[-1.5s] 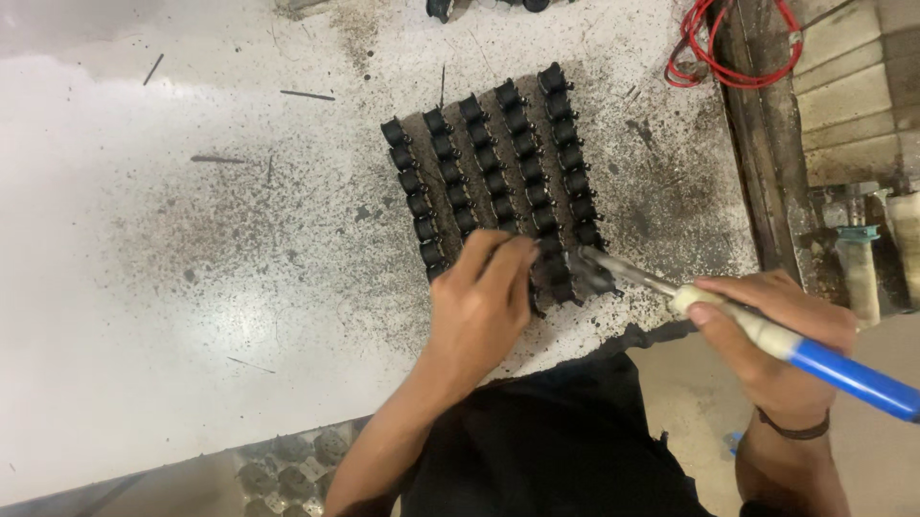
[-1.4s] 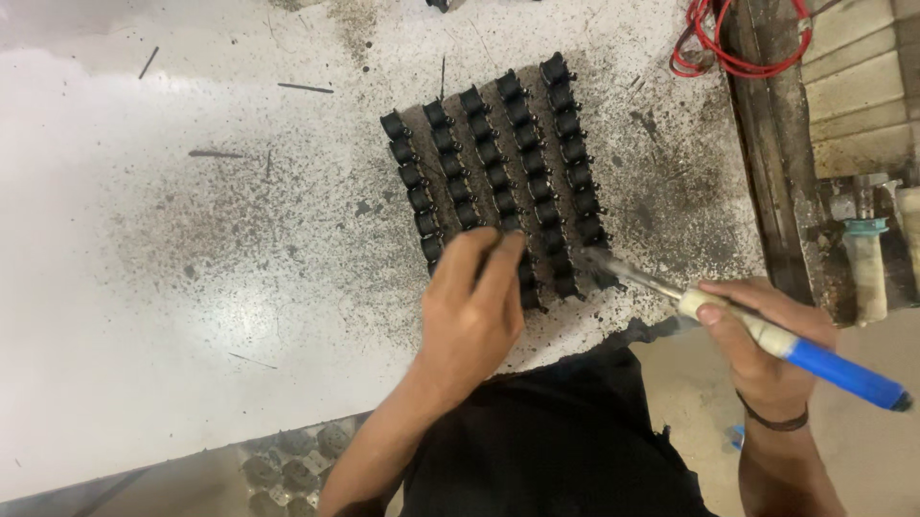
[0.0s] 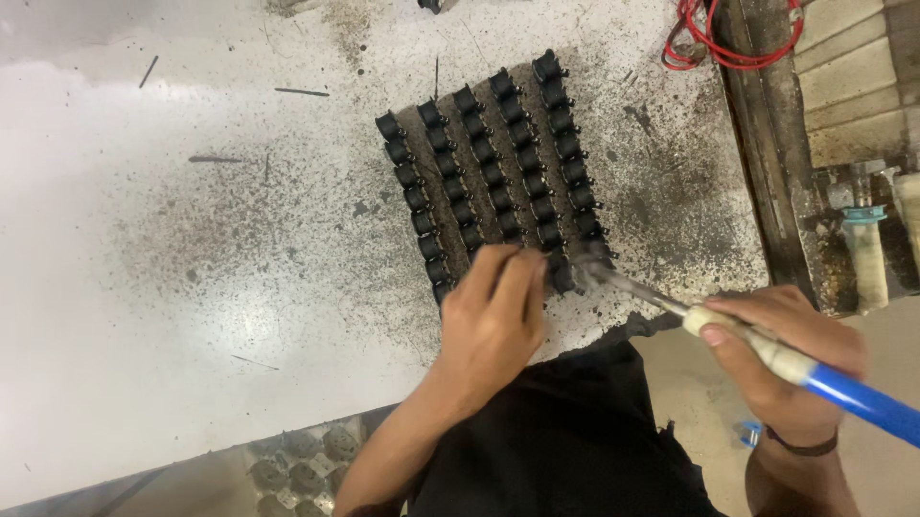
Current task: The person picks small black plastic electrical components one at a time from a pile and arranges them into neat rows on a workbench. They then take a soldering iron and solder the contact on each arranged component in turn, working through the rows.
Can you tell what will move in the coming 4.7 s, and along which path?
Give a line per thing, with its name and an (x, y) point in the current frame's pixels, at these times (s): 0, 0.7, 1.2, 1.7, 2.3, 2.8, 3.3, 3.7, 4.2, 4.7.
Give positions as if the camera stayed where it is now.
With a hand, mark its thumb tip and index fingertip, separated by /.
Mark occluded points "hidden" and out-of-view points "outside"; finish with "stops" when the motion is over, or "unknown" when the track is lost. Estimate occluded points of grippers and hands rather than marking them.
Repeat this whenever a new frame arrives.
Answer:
soldering iron with blue and cream handle: (769, 353) (748, 382) (734, 395) (735, 386) (729, 317) (729, 291) (735, 284) (742, 315) (699, 410) (685, 410)
thin solder wire: hidden hidden hidden hidden hidden hidden hidden (526, 218) (530, 306) (540, 304)
left hand: (533, 272)/(532, 261) (559, 313)/(566, 295) (561, 314)/(570, 294) (571, 309)/(573, 294) (517, 249)/(535, 221) (526, 236)/(538, 209) (526, 236)/(538, 210) (497, 241)/(507, 216) (500, 330)/(519, 307) (520, 337)/(532, 308)
right hand: (704, 324)/(714, 297) (694, 354)/(703, 330) (674, 361)/(690, 336) (680, 356)/(692, 330) (686, 298)/(697, 269) (679, 272)/(691, 249) (694, 266)/(706, 239) (701, 307)/(709, 274) (665, 399)/(666, 360) (645, 391)/(651, 354)

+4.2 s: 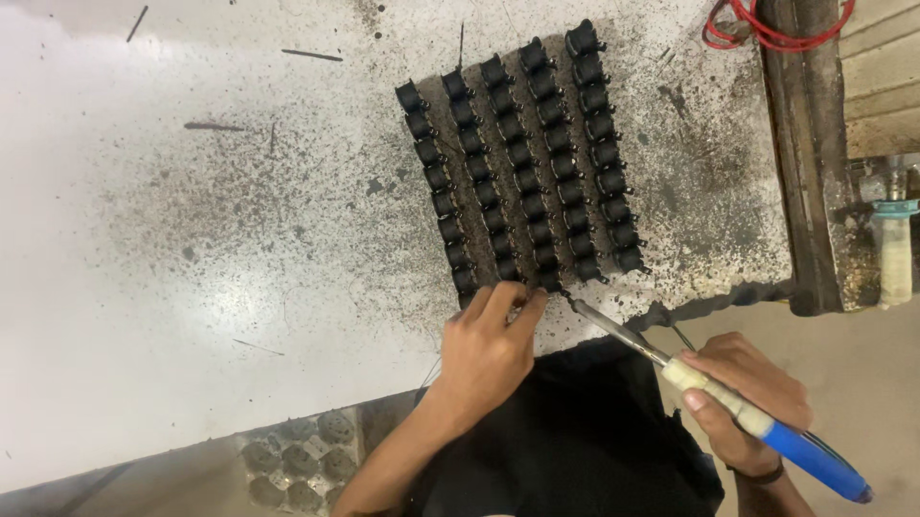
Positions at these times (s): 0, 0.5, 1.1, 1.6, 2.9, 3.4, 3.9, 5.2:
soldering iron with blue and cream handle: (726, 402) (715, 403) (724, 401) (730, 371) (730, 339) (706, 335) (694, 341) (688, 301)
thin solder wire: (552, 293) (562, 291) (564, 294) (557, 269) (542, 243) hidden hidden hidden
left hand: (519, 317)/(541, 294) (538, 324)/(553, 295) (526, 319)/(551, 290) (528, 296)/(544, 266) (510, 274)/(529, 232) (533, 273)/(543, 250) (551, 259)/(551, 245) (528, 255)/(541, 219)
right hand: (690, 390)/(693, 351) (673, 382)/(679, 345) (678, 381)/(683, 345) (685, 354)/(692, 318) (687, 324)/(694, 290) (663, 319)/(670, 282) (648, 323)/(654, 282) (635, 284)/(641, 243)

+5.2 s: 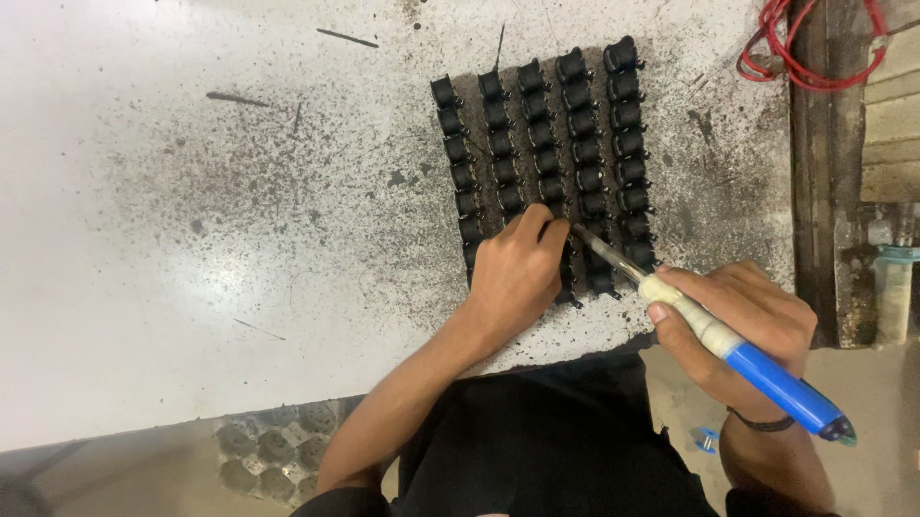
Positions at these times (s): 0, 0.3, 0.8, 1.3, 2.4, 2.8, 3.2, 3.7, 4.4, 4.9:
soldering iron with blue and cream handle: (704, 326) (753, 310) (738, 315) (728, 314) (733, 287) (714, 282) (716, 276) (763, 265) (734, 245) (727, 238)
thin solder wire: hidden hidden (561, 216) (567, 227) (559, 199) hidden hidden hidden (568, 174) hidden
left hand: (541, 263)/(558, 230) (545, 250)/(550, 242) (531, 238)/(547, 215) (540, 245)/(554, 231) (522, 218)/(543, 196) (535, 225)/(552, 202) (541, 221)/(553, 201) (510, 218)/(535, 196) (534, 191)/(548, 173) (536, 197)/(547, 172)
right hand: (652, 304)/(663, 264) (703, 290)/(706, 257) (698, 299)/(703, 267) (686, 294)/(692, 267) (698, 281)/(701, 250) (673, 268)/(684, 236) (668, 260)/(681, 223) (714, 245)/(713, 218) (694, 232)/(699, 207) (681, 222)/(687, 198)

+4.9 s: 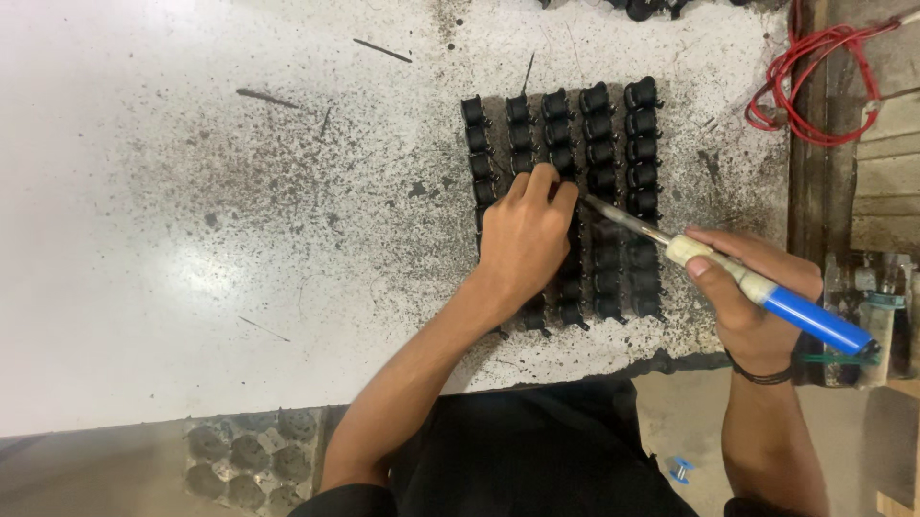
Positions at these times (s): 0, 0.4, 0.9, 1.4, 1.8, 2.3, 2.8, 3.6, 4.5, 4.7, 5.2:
soldering iron with blue and cream handle: (733, 274) (722, 266) (719, 260) (739, 249) (732, 235) (722, 230) (717, 228) outside hidden hidden hidden
cream soldering iron with teal collar: (881, 319) (881, 319) (881, 319) (881, 319) (881, 319) (881, 319) (881, 319) (881, 319) (759, 400) (684, 330) (770, 273)
thin solder wire: hidden hidden hidden (569, 165) (576, 169) (578, 168) (577, 164) (536, 377) hidden hidden hidden
left hand: (550, 220)/(563, 197) (558, 217)/(570, 198) (555, 211)/(574, 187) (536, 178)/(559, 148) (548, 188)/(561, 171) (553, 187)/(565, 171) (555, 179)/(566, 167) (553, 318)/(560, 319) (689, 398)/(696, 399) (667, 331)/(682, 327) (597, 263)/(625, 258)
right hand: (691, 255)/(697, 234) (676, 247)/(686, 221) (676, 246)/(685, 217) (704, 236)/(706, 212) (691, 225)/(697, 195) (676, 214)/(683, 184) (671, 213)/(680, 182) outside (727, 386)/(756, 374) (651, 363)/(676, 348) (757, 263)/(732, 228)

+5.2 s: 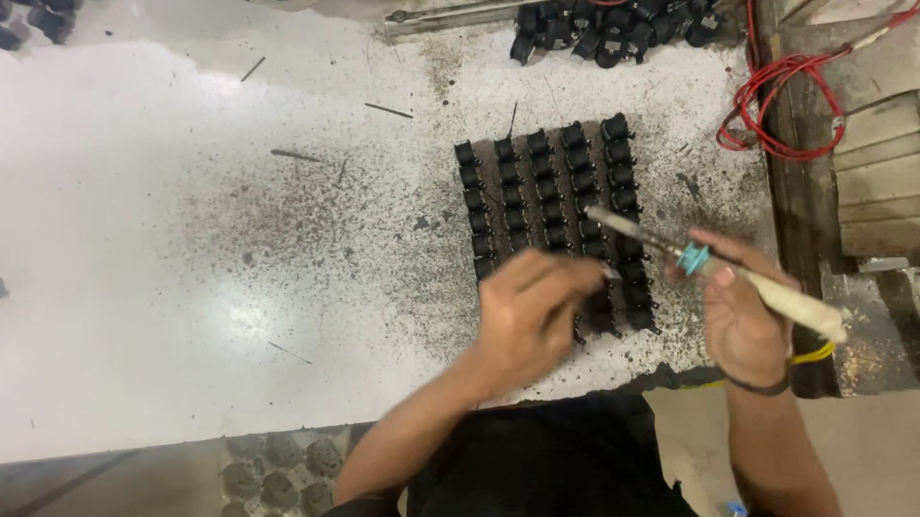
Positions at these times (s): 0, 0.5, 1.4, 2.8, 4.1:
cream soldering iron with teal collar: (723, 274) (684, 202) (690, 186) (665, 162) (640, 191)
thin solder wire: hidden (552, 174) (488, 339) (495, 307) (443, 348)
left hand: (576, 278)/(599, 272) (525, 190)/(537, 175) (537, 193)/(540, 176) (531, 163)/(543, 133) (476, 180)/(481, 159)
right hand: (727, 270)/(704, 241) (672, 201)/(666, 184) (678, 181)/(672, 169) (656, 163)/(650, 142) (636, 180)/(634, 158)

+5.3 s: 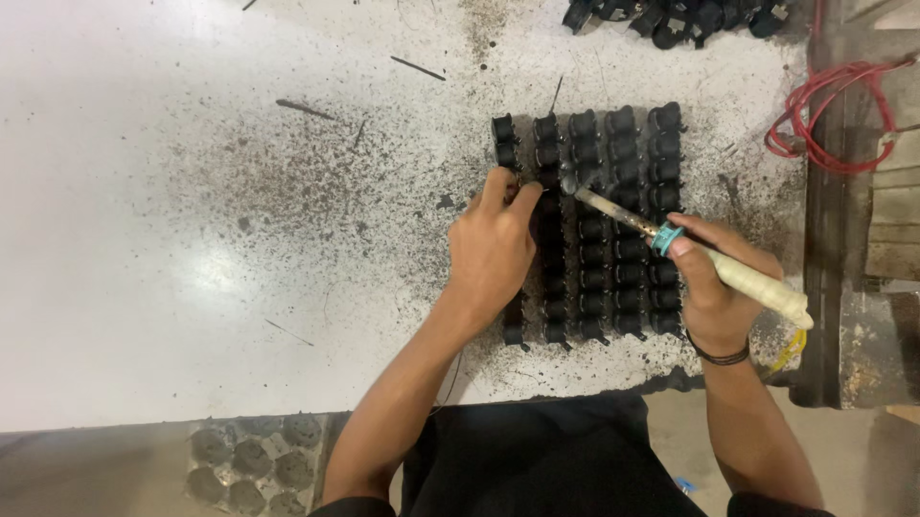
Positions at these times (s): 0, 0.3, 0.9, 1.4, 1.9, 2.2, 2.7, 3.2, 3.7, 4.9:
cream soldering iron with teal collar: (696, 254) (688, 253) (710, 257) (687, 287) (668, 286) (692, 284) (683, 315) (668, 313) (684, 350) (684, 378)
thin solder wire: (459, 362) (463, 363) (457, 371) (562, 220) (562, 230) (562, 236) (562, 245) (562, 258) (562, 271) (547, 289)
left hand: (514, 213)/(534, 187) (533, 217)/(547, 191) (515, 215)/(527, 197) (534, 236)/(550, 216) (537, 244)/(551, 219) (527, 228)/(535, 214) (534, 261)/(552, 237) (539, 253)/(546, 241) (532, 290)/(551, 265) (517, 314)/(534, 287)
right hand: (678, 237)/(678, 219) (668, 237)/(670, 219) (683, 242)/(684, 220) (669, 272)/(673, 252) (642, 268)/(651, 244) (665, 269)/(673, 248) (662, 300)/(668, 279) (639, 301)/(647, 276) (663, 337)/(668, 311) (666, 361)/(670, 333)

